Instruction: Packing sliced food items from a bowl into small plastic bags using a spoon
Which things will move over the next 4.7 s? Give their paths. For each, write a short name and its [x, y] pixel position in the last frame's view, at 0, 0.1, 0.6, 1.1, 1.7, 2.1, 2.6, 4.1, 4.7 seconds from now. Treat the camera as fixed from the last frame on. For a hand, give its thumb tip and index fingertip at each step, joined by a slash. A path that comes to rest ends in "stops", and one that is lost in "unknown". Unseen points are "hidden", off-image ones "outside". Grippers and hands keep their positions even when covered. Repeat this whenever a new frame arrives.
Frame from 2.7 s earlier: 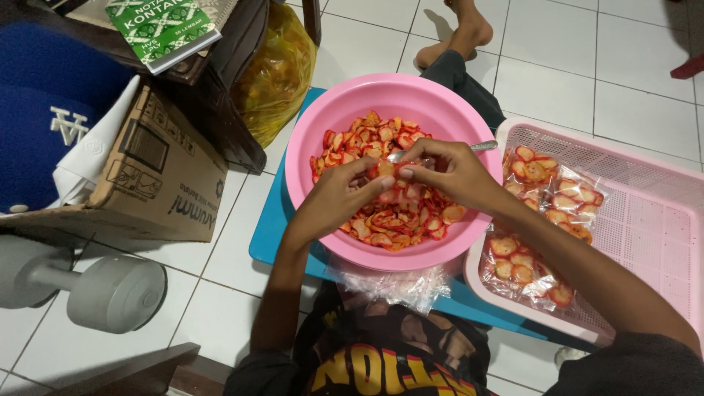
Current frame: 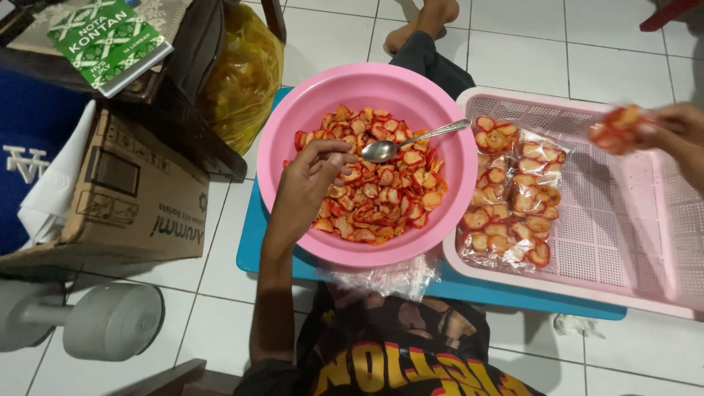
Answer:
small plastic bag filled with red-edged slices: [616, 129] [583, 129] [571, 135] [558, 130] [541, 121] [539, 123] [536, 127] [567, 108] [559, 118]
right hand: [632, 123]/[628, 119] [609, 126]/[600, 127] [591, 124]/[574, 131] [578, 119]/[566, 129] [558, 125]/[562, 118] [554, 130]/[557, 117] [554, 131]/[553, 122] [592, 101]/[593, 99] [588, 105]/[583, 100]

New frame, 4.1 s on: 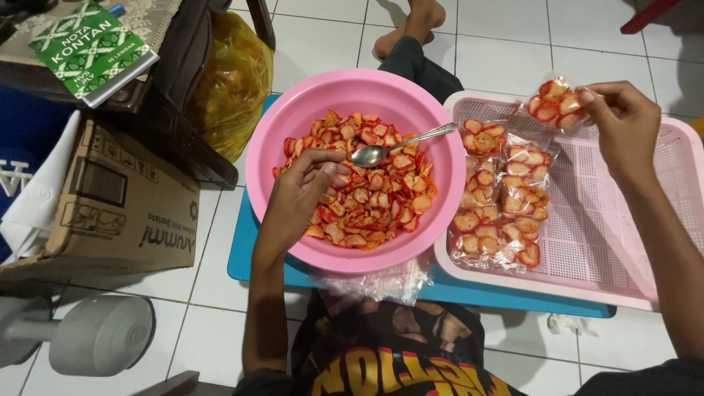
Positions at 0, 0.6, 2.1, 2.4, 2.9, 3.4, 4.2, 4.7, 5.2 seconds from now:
small plastic bag filled with red-edged slices: [556, 106] [548, 116] [563, 167] stops
small plastic bag filled with red-edged slices: [527, 161] [527, 161] [524, 149] [525, 138] stops
left hand: [333, 169]/[342, 158] [333, 170]/[343, 158] [332, 170]/[341, 157] [331, 169]/[342, 158] [333, 170]/[342, 159] [331, 170]/[340, 158] [332, 170]/[342, 159] [332, 170]/[342, 159] [249, 185]/[263, 179]
right hand: [580, 97]/[581, 96] [576, 102]/[572, 97] [541, 138]/[541, 124] [548, 125]/[561, 114] [584, 139]/[595, 135] [524, 203]/[512, 181] [577, 153]/[582, 153] [569, 148]/[578, 143] [569, 140]/[570, 139]

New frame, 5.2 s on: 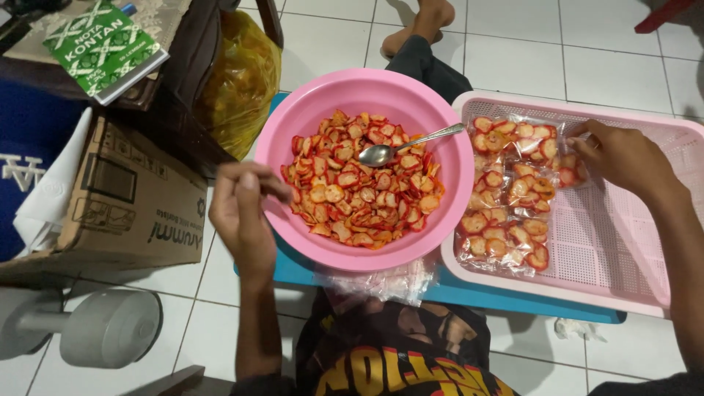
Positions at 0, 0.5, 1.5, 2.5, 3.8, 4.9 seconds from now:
empty clear plastic bag: hidden hidden hidden hidden [368, 237] [376, 121]
left hand: [257, 181]/[270, 175] [372, 310]/[382, 290] [372, 286]/[373, 267] [372, 283]/[380, 266] [373, 224]/[374, 221] [385, 116]/[404, 81]
right hand: [580, 141]/[582, 140] [574, 138]/[582, 137] [575, 143]/[576, 140] [573, 146]/[577, 141] [573, 147]/[578, 144] [591, 127]/[591, 122]

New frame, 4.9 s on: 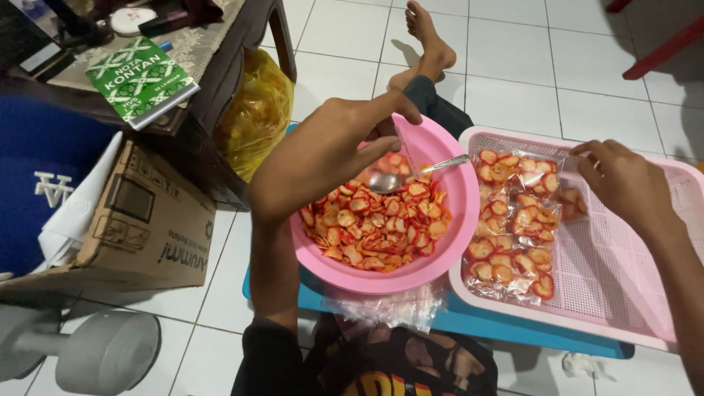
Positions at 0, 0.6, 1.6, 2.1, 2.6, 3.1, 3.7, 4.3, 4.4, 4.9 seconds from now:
empty clear plastic bag: [387, 154] [389, 159] [383, 155] [398, 168] [390, 216] [395, 211] [383, 229] [403, 204] stops
left hand: [395, 150]/[413, 120] [390, 156]/[409, 116] [376, 156]/[368, 148] [385, 168]/[381, 170] [402, 206]/[392, 206] [384, 205]/[386, 196] [384, 208]/[389, 208] [388, 184]/[382, 195] [392, 190]/[384, 196] [397, 221]/[414, 176]
right hand: [581, 162]/[581, 158] [439, 179]/[436, 137] [479, 193]/[473, 157] [492, 340]/[487, 328] [422, 226]/[431, 202] [448, 226]/[466, 203] [438, 239]/[474, 200] [432, 233]/[448, 195] [426, 229]/[435, 209] [436, 223]/[434, 208]

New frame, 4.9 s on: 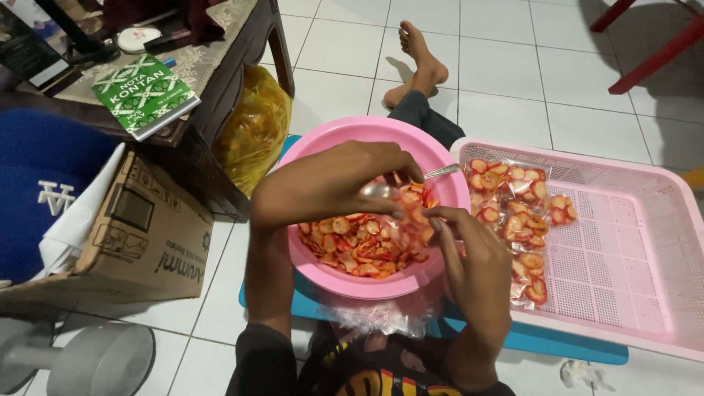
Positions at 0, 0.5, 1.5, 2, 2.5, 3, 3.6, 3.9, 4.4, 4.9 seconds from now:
empty clear plastic bag: [405, 211] [401, 207] [384, 187] [374, 175] [377, 165] [373, 157] [364, 148] stops
pink perforated rectangular tray: [577, 244] [577, 244] [577, 244] [577, 244] [577, 244] [577, 244] [577, 244] [572, 242] [573, 251] [567, 267]
left hand: [397, 222]/[412, 180] [386, 192]/[403, 176] [364, 163]/[379, 141] [360, 158]/[371, 137] [357, 149]/[367, 130] [356, 143]/[366, 123] [350, 137]/[354, 116] stops
right hand: [433, 226]/[431, 211] [413, 240]/[431, 197] [425, 226]/[441, 183] [458, 261]/[445, 222] [429, 183]/[420, 169] [429, 160]/[419, 146] [463, 236]/[473, 228] [490, 323]/[476, 294] [491, 332]/[474, 308] [476, 330]/[468, 317]

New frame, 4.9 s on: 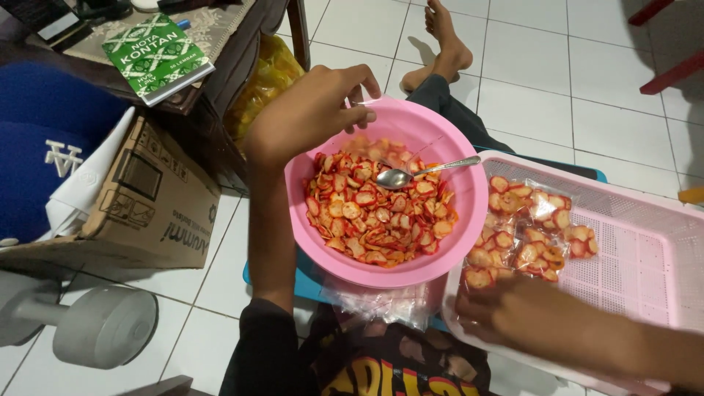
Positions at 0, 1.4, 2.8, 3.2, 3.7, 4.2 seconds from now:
metal spoon: [428, 171] [428, 171] [428, 171] [428, 171] [428, 171] [414, 163]
pink perforated rectangular tray: [586, 276] [583, 276] [596, 283] [593, 250] stops
left hand: [367, 118]/[371, 98] [375, 123]/[379, 103] [375, 120]/[380, 100] [379, 122]/[382, 102] stops
right hand: [482, 331]/[474, 316] [449, 132]/[439, 120] [462, 342]/[455, 325] [477, 325]/[465, 313] [475, 212]/[466, 205] [438, 174]/[429, 157]

